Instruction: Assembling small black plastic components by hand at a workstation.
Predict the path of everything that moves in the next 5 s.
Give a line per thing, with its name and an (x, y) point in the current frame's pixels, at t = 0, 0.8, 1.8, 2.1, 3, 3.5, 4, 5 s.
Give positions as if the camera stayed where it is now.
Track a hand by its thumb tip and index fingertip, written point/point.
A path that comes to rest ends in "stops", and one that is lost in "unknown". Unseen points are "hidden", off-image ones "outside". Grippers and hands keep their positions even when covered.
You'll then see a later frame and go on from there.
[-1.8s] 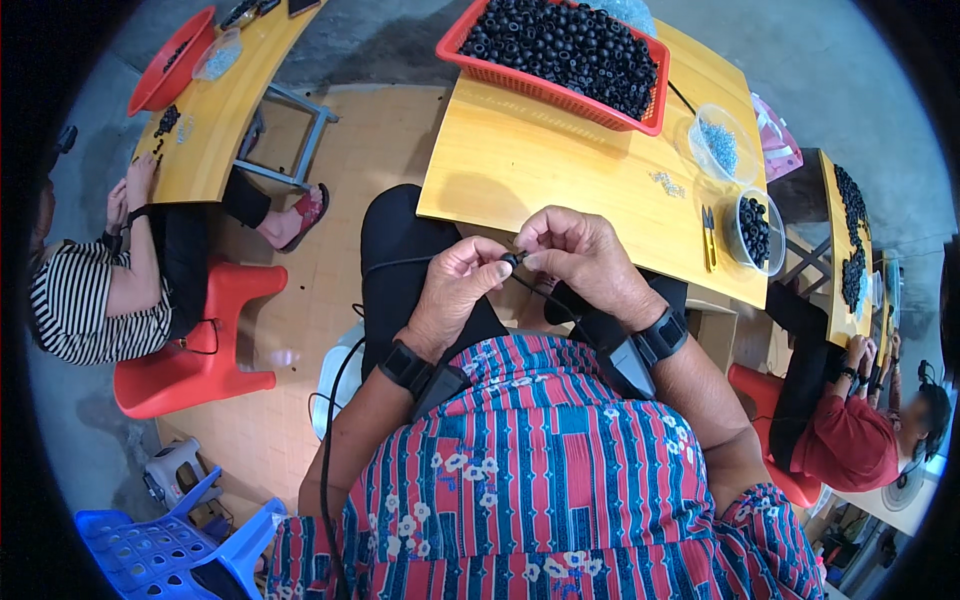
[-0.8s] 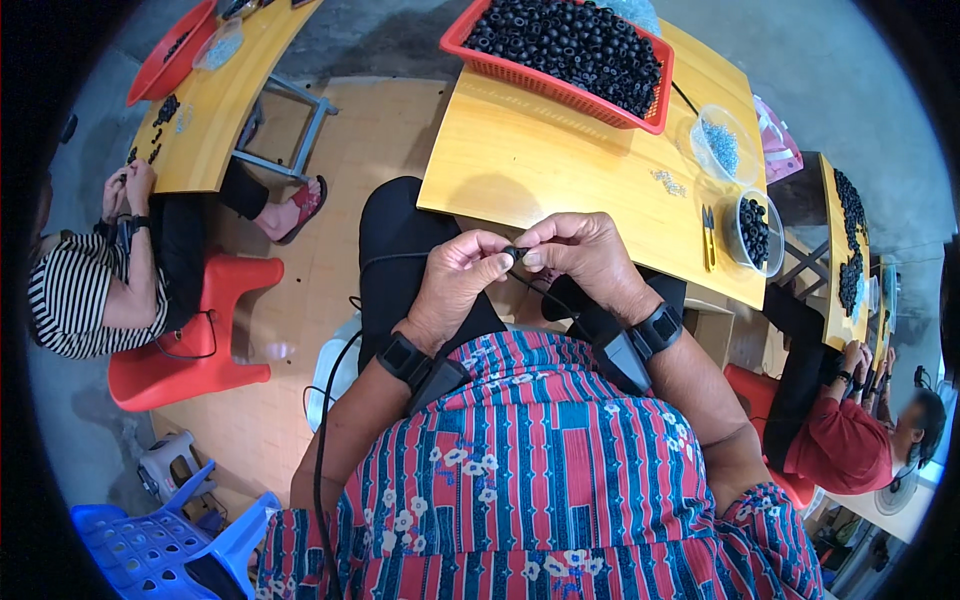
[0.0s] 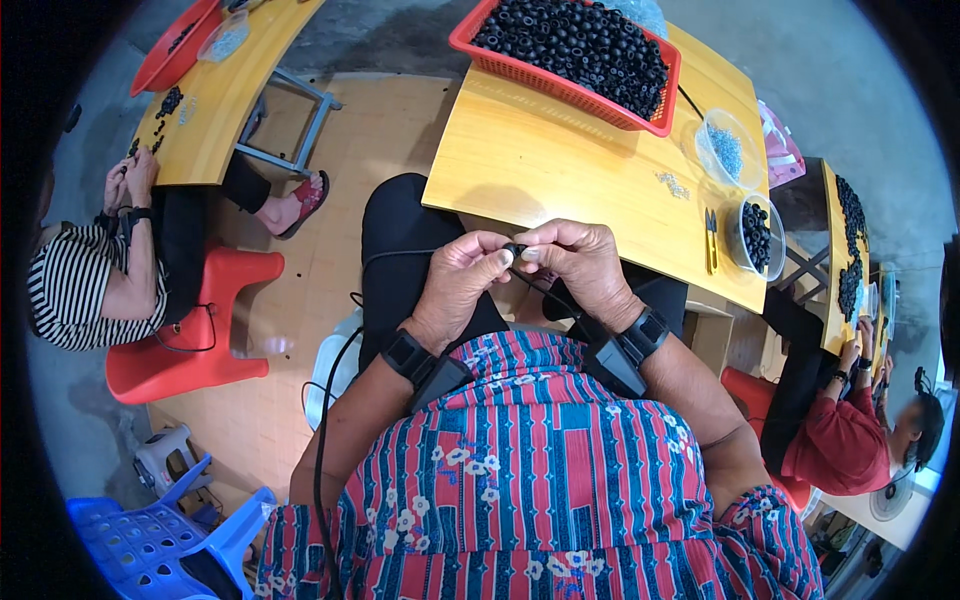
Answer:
right hand: (528, 251)/(522, 243) (528, 247)/(517, 239) (535, 243)/(520, 236) (534, 243)/(512, 250) (534, 243)/(521, 259) (533, 242)/(530, 267) (531, 244)/(520, 262) (539, 237)/(523, 253)

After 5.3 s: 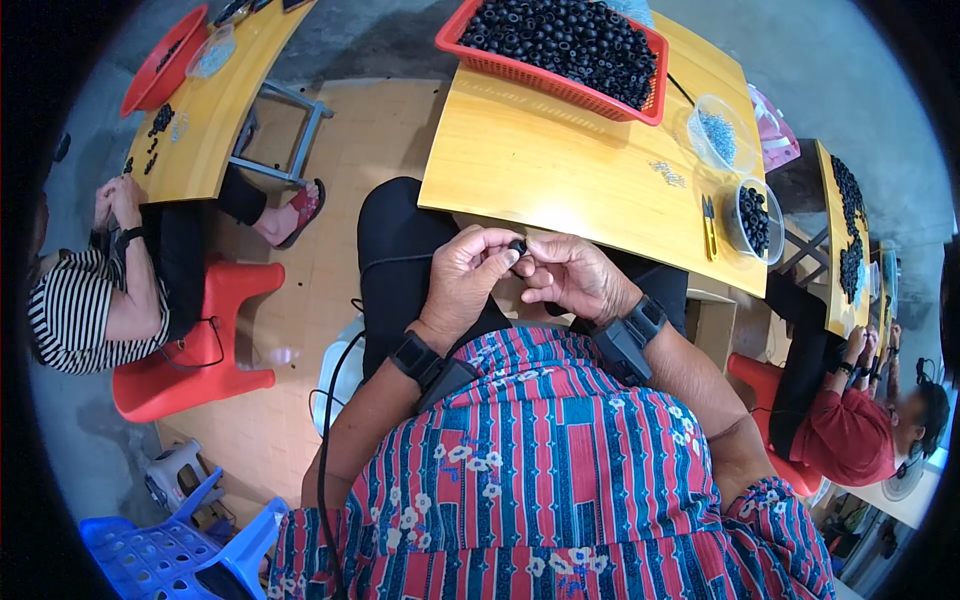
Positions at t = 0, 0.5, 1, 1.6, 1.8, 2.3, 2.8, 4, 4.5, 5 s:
right hand: (536, 237)/(521, 254) (529, 239)/(527, 238) (527, 237)/(521, 236) (522, 237)/(517, 236) (525, 238)/(517, 235) (525, 240)/(517, 235) (528, 232)/(520, 234) (532, 235)/(523, 260) (528, 236)/(516, 257) (513, 248)/(503, 254)

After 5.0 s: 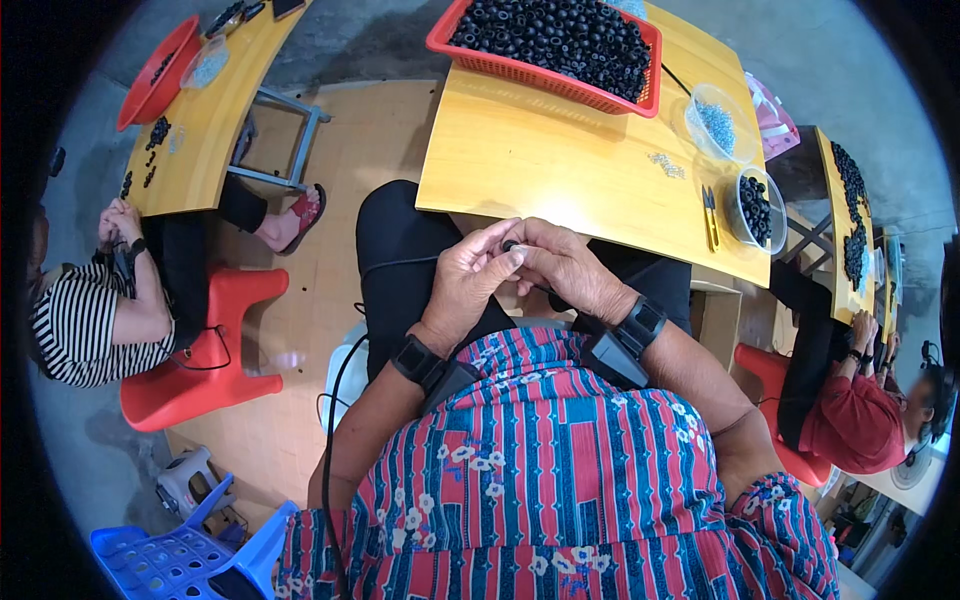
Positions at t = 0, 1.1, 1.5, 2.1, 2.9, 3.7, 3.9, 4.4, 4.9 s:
left hand: (517, 254)/(518, 223) (523, 254)/(517, 208) (518, 250)/(518, 207) (510, 250)/(512, 231) (508, 243)/(511, 234) (510, 248)/(508, 237) (511, 249)/(509, 241) (507, 254)/(510, 254) (507, 246)/(509, 265)
right hand: (512, 247)/(503, 253) (514, 247)/(512, 229) (518, 239)/(512, 224) (535, 226)/(517, 242) (527, 230)/(519, 228) (522, 237)/(521, 241) (521, 242)/(528, 240) (525, 259)/(535, 252) (518, 255)/(531, 249)

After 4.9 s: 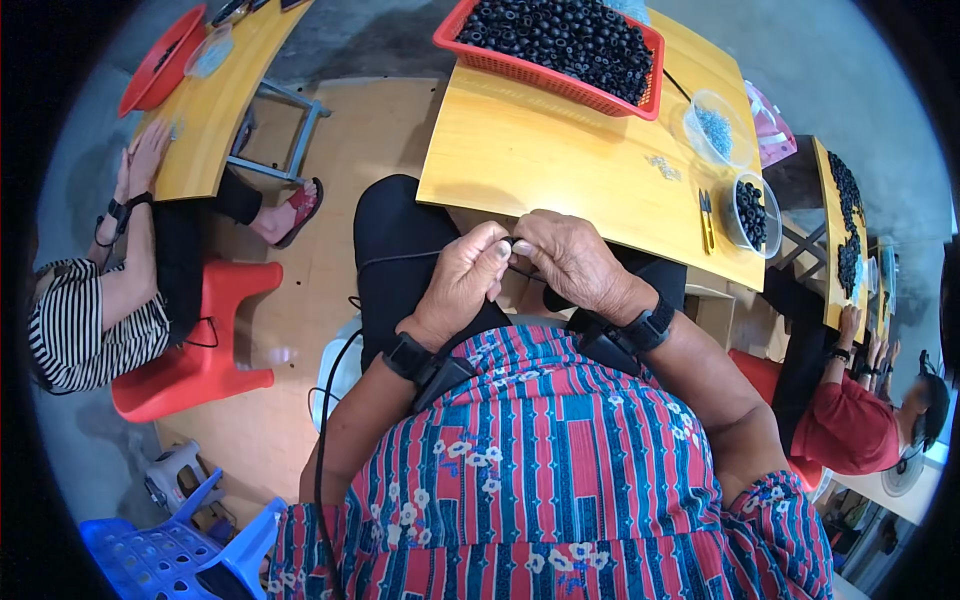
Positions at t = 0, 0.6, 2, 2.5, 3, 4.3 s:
left hand: (505, 243)/(506, 262) (502, 242)/(511, 267) (504, 233)/(513, 215) (512, 237)/(517, 204) (524, 240)/(527, 209) (517, 238)/(532, 213)
right hand: (516, 253)/(528, 246) (519, 258)/(528, 249) (531, 212)/(511, 244) (518, 230)/(513, 232) (515, 249)/(515, 228) (671, 142)/(675, 138)

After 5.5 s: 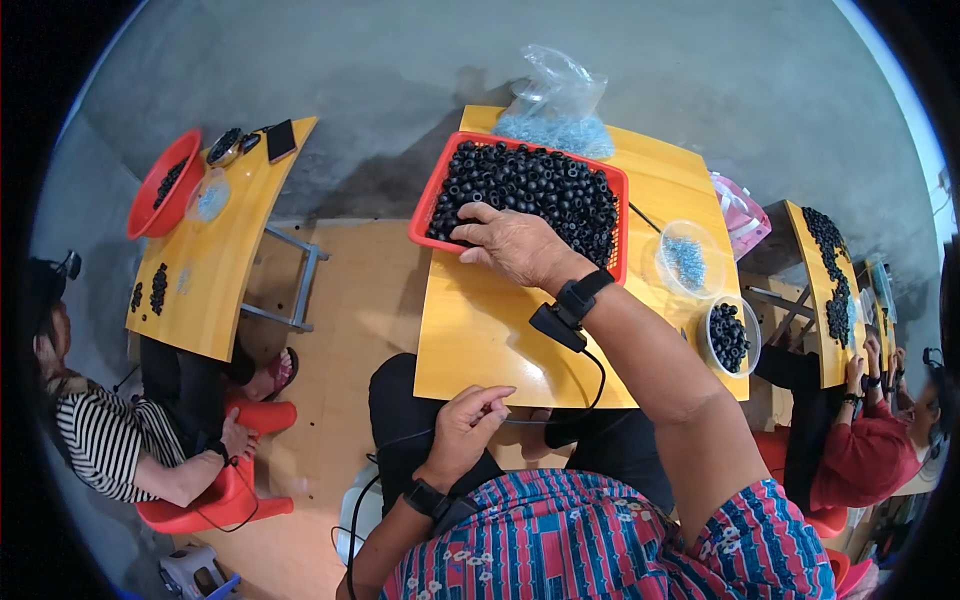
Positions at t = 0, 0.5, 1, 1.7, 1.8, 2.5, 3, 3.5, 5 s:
small black plastic cap: hidden hidden hidden hidden hidden (551, 295) (522, 404) (509, 409) (505, 417)
left hand: (501, 413)/(509, 393) (502, 412)/(511, 393) (501, 411)/(510, 390) (501, 406)/(510, 387) (502, 406)/(510, 387) (498, 403)/(505, 385) (498, 419)/(500, 410) (498, 416)/(499, 400) (501, 420)/(507, 413)
right hand: (469, 257)/(463, 234) (522, 257)/(511, 241) (539, 254)/(524, 226) (531, 250)/(529, 234) (533, 249)/(529, 233) (556, 278)/(537, 264) (528, 405)/(506, 378) (508, 424)/(497, 386) (613, 347)/(614, 336)

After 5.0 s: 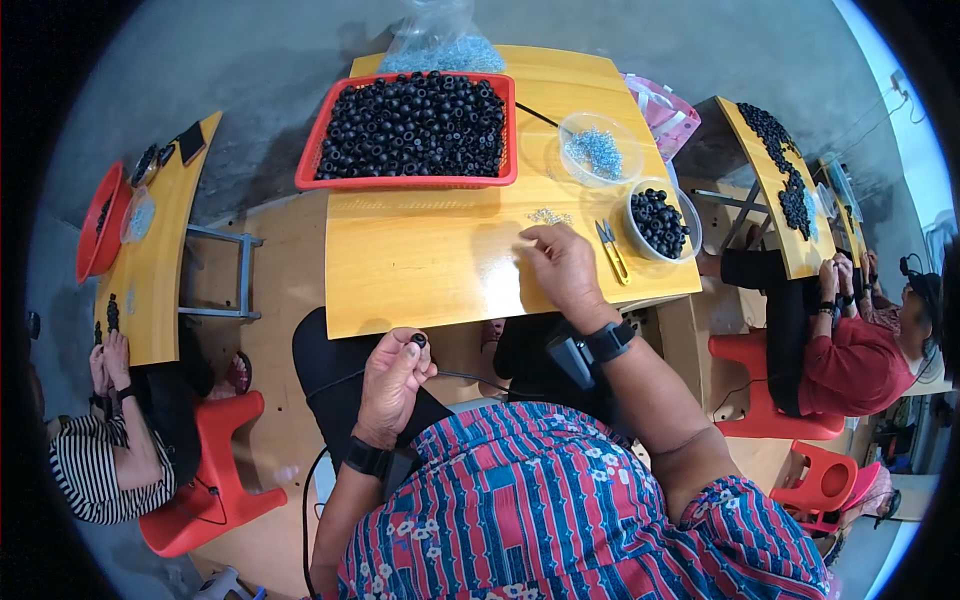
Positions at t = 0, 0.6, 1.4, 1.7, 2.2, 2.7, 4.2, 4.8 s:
tiny translucent blue pin: hidden hidden hidden (447, 304) (431, 347) hidden hidden hidden
right hand: (526, 251)/(526, 239) (541, 242)/(542, 225) (517, 260)/(518, 254) (465, 304)/(460, 299) (434, 342)/(424, 328) (423, 337)/(419, 329) (493, 168)/(479, 164) (457, 218)/(449, 199)

